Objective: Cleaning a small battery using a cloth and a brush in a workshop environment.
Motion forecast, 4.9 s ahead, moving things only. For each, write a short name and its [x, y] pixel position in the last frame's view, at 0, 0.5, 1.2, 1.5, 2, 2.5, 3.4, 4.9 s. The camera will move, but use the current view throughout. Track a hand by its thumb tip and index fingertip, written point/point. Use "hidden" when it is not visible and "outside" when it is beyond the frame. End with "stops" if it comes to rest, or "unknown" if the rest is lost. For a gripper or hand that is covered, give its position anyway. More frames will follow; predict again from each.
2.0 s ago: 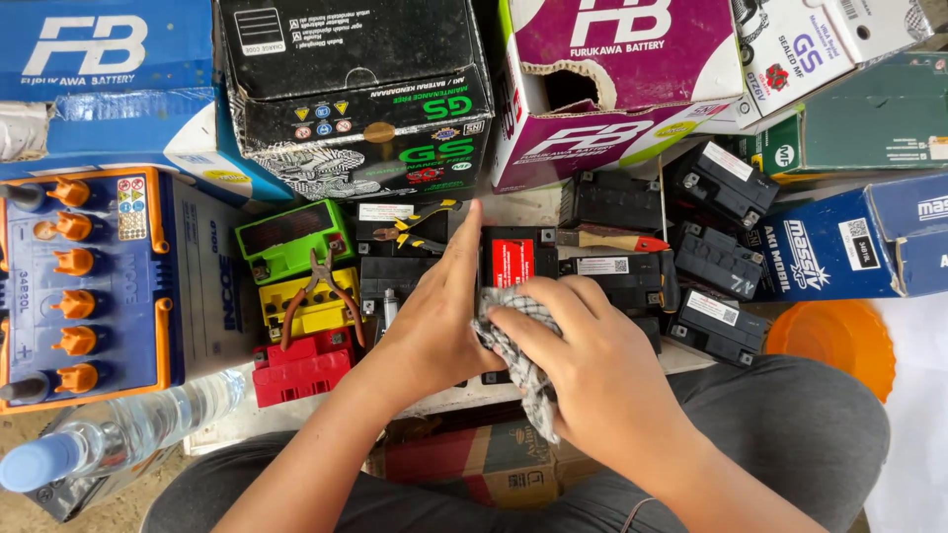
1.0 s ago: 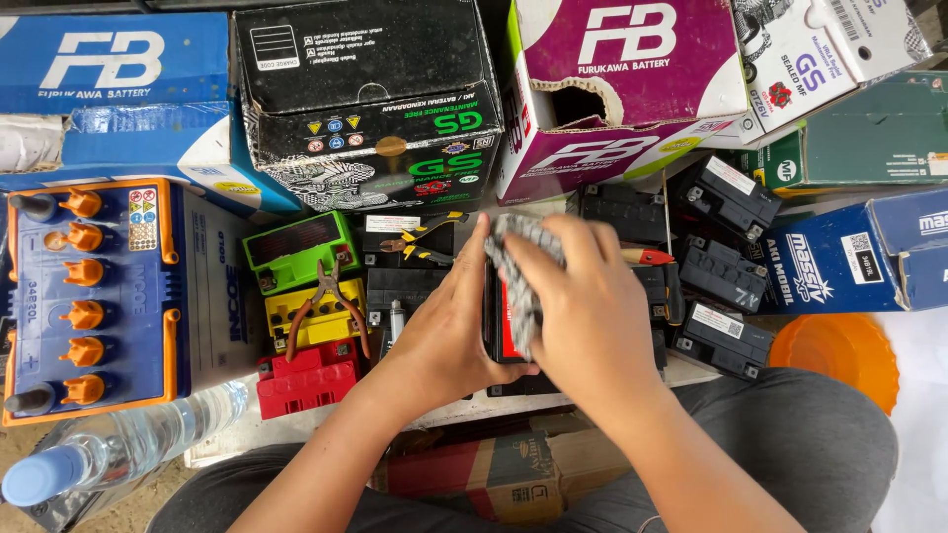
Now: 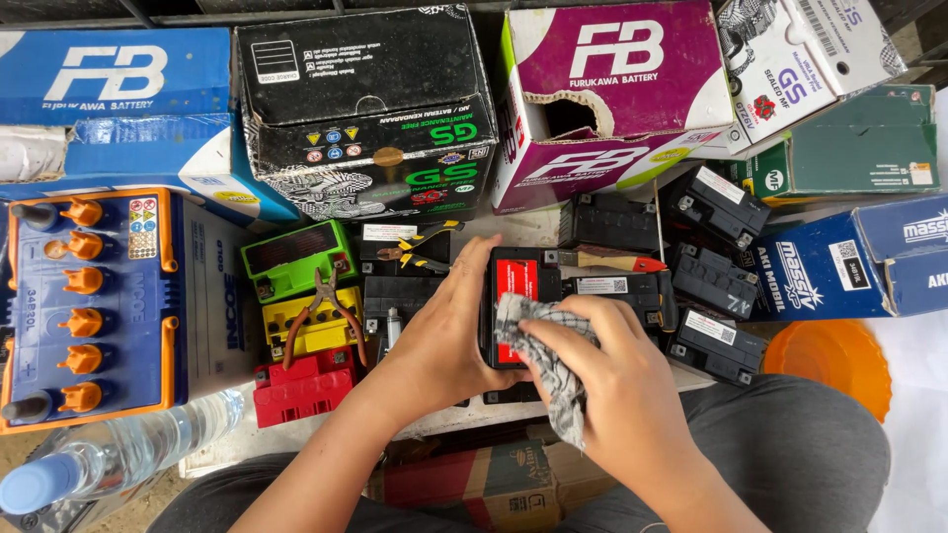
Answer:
gray checkered cloth: [548, 355] [538, 335] [542, 291] [540, 361] [521, 347] [535, 306] [539, 365] [518, 300]
right hand: [528, 365]/[527, 322] [530, 366]/[522, 299] [553, 321]/[539, 251] [544, 382]/[519, 327] [538, 376]/[504, 313] [547, 342]/[527, 269] [554, 385]/[517, 336] [544, 335]/[513, 265]

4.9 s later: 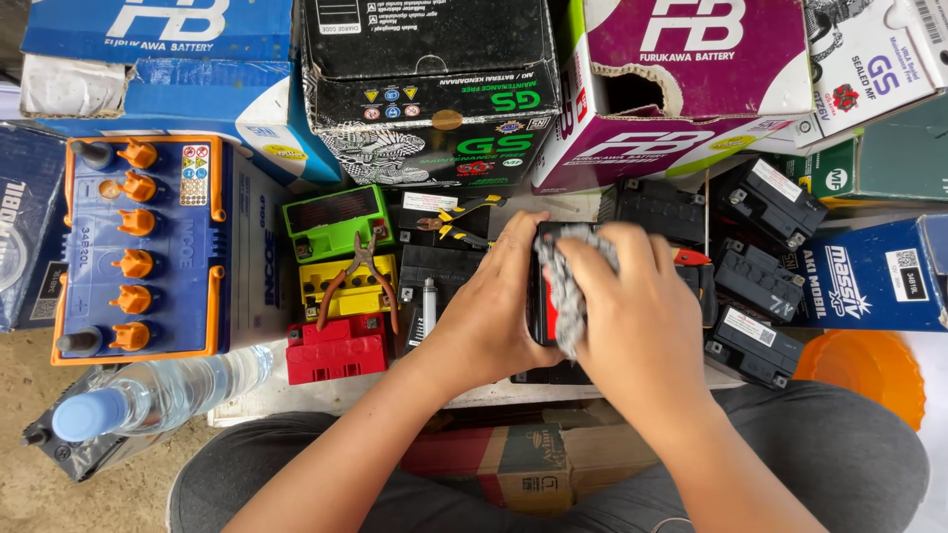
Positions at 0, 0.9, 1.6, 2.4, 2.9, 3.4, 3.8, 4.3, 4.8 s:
gray checkered cloth: [566, 281] [550, 267] [555, 260] [554, 300] [555, 258] [564, 291] [574, 300] [594, 302] [624, 244]
left hand: [559, 353]/[541, 218] [564, 344]/[540, 223] [578, 350]/[547, 219] [570, 353]/[543, 219] [580, 351]/[550, 224] [564, 355]/[544, 218] [570, 354]/[548, 219] [581, 360]/[549, 216] [611, 353]/[533, 249]
right hand: [588, 320]/[566, 245] [568, 315]/[540, 225] [574, 304]/[551, 218] [574, 343]/[551, 264] [578, 295]/[548, 220] [579, 319]/[554, 256] [591, 332]/[557, 270] [608, 332]/[570, 266] [595, 237]/[588, 197]

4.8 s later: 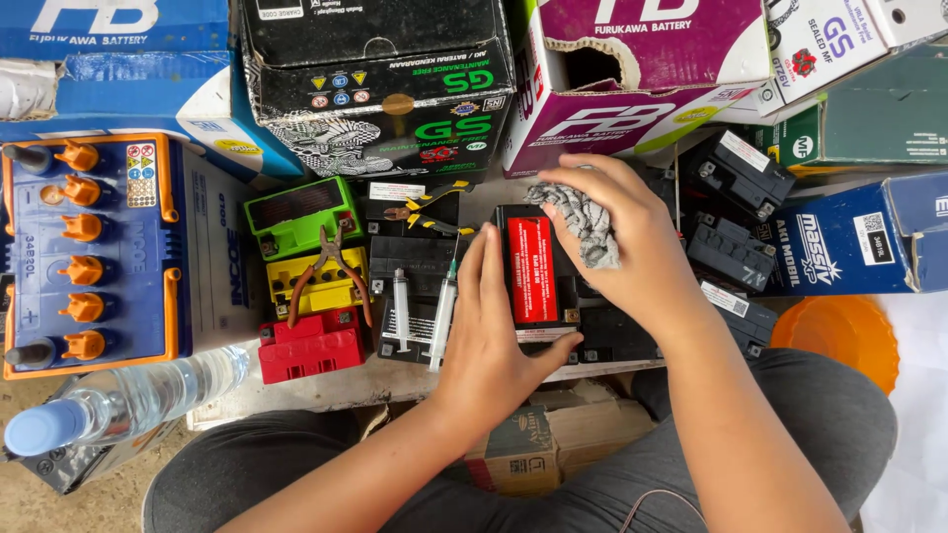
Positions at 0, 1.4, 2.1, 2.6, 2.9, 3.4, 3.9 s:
small black battery with red label: [536, 269] [538, 248] [544, 246] [545, 248] [529, 239] [568, 270] [510, 294]
gray checkered cloth: [581, 222] [598, 283] [556, 324] [616, 295] [580, 292] [664, 281] [617, 295]
left hand: [576, 332]/[490, 232] [536, 307]/[498, 213] [523, 308]/[500, 212] [543, 304]/[505, 212] [535, 292]/[491, 200] [503, 281]/[513, 222] [445, 257]/[516, 222]
right hand: [552, 216]/[542, 176] [585, 277]/[585, 246] [537, 327]/[539, 283] [606, 288]/[635, 265] [556, 278]/[577, 256] [617, 243]/[636, 234] [601, 285]/[633, 237]

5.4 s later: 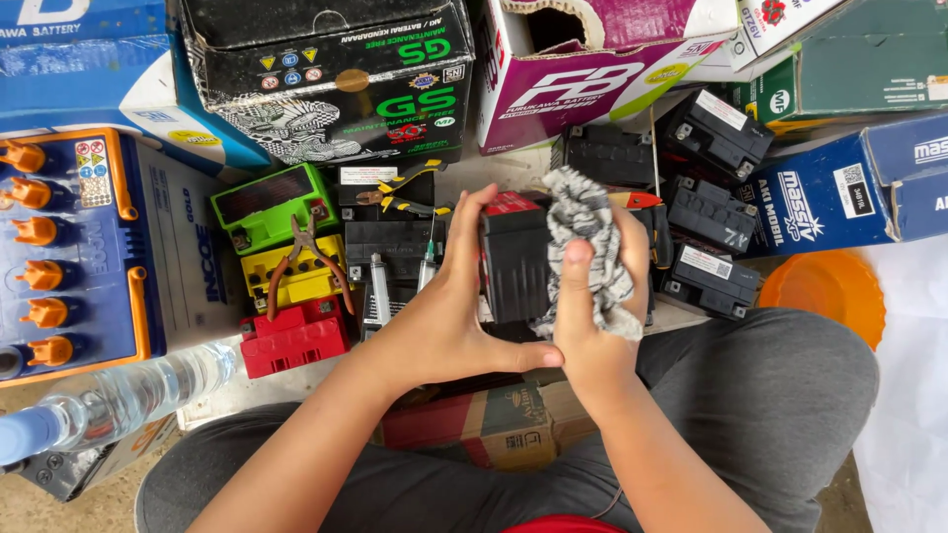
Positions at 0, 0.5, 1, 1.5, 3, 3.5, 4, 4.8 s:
small black battery with red label: [526, 258] [510, 241] [500, 230] [503, 223] [526, 247] [524, 234] [519, 235] [505, 236]
gray checkered cloth: [590, 252] [559, 229] [508, 211] [499, 247] [598, 250] [593, 204] [521, 185] [479, 200]
left hand: [553, 362]/[490, 188] [528, 299]/[496, 183] [517, 270]/[476, 160] [501, 272]/[467, 158] [533, 242]/[507, 173] [540, 331]/[478, 150] [527, 306]/[478, 158] [521, 304]/[474, 154]
right hand: [579, 248]/[598, 207] [535, 229]/[549, 184] [508, 260]/[485, 179] [498, 297]/[479, 226] [570, 221]/[573, 193] [564, 175]/[568, 153] [491, 208]/[497, 142] [472, 228]/[471, 142]

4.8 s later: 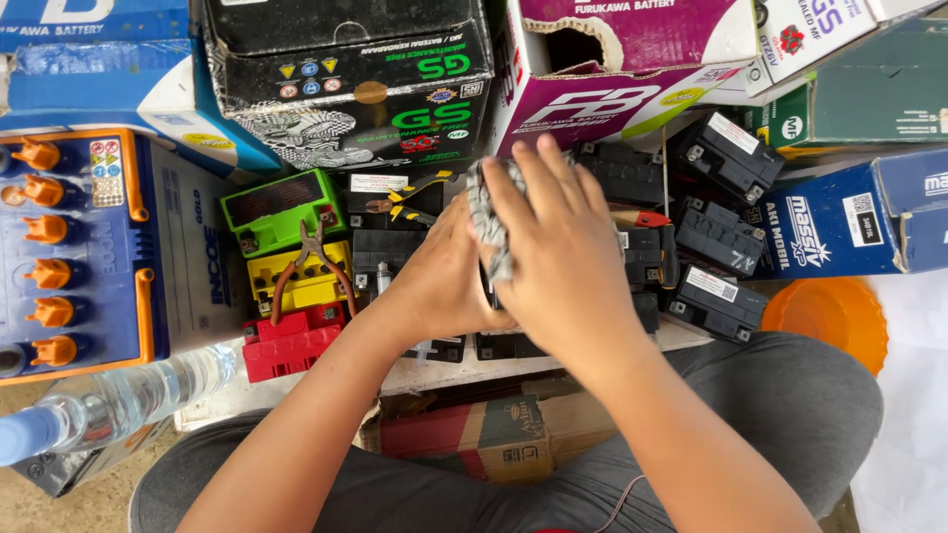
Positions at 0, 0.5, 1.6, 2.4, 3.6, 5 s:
gray checkered cloth: [492, 219] [509, 248] [510, 319] [534, 277] [507, 278] [615, 155]
left hand: [529, 323]/[488, 173] [523, 316]/[482, 182] [509, 293]/[488, 181] [522, 325]/[484, 182] [516, 310]/[480, 183] [536, 320]/[510, 175]
right hand: [483, 246]/[487, 162] [486, 291]/[493, 213] [533, 373]/[489, 294] [524, 344]/[515, 254] [492, 337]/[481, 259] [599, 187]/[612, 135]

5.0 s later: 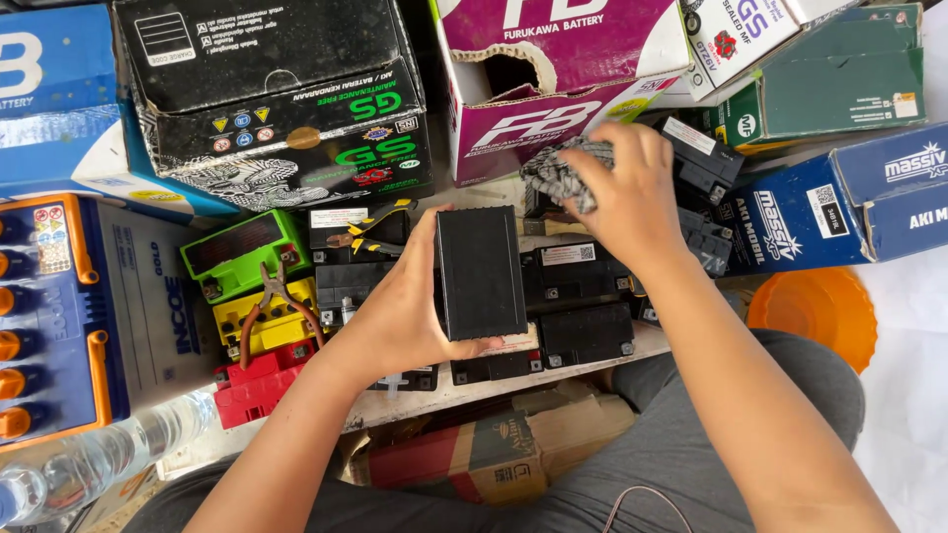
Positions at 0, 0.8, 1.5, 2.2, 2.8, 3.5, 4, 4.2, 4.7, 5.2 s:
small black battery with red label: [480, 272] [480, 272] [480, 271] [495, 279] [516, 280] [500, 252] [506, 271] [514, 274] stops
gray checkered cloth: [566, 175] [582, 187] stops
wooden brush with red-tipped handle: [555, 227] [555, 227] [569, 223] [695, 203] [694, 309] [589, 263] [592, 267] [592, 267] [754, 284] [572, 258]
left hand: [497, 348]/[458, 206] [503, 347]/[452, 202] [466, 273]/[435, 191] [495, 284]/[461, 195] [527, 302]/[471, 195] [532, 300]/[582, 284] [496, 321]/[445, 196] [501, 326]/[462, 202] [497, 326]/[456, 211] [486, 325]/[455, 226]
right hand: [561, 202]/[566, 152] [630, 238]/[641, 214] [625, 231]/[628, 221] [759, 177]/[789, 139] [694, 207]/[690, 166] [536, 302]/[540, 214] [536, 316]/[544, 222] [541, 320]/[537, 222] [786, 228]/[804, 204] [603, 222]/[643, 192]

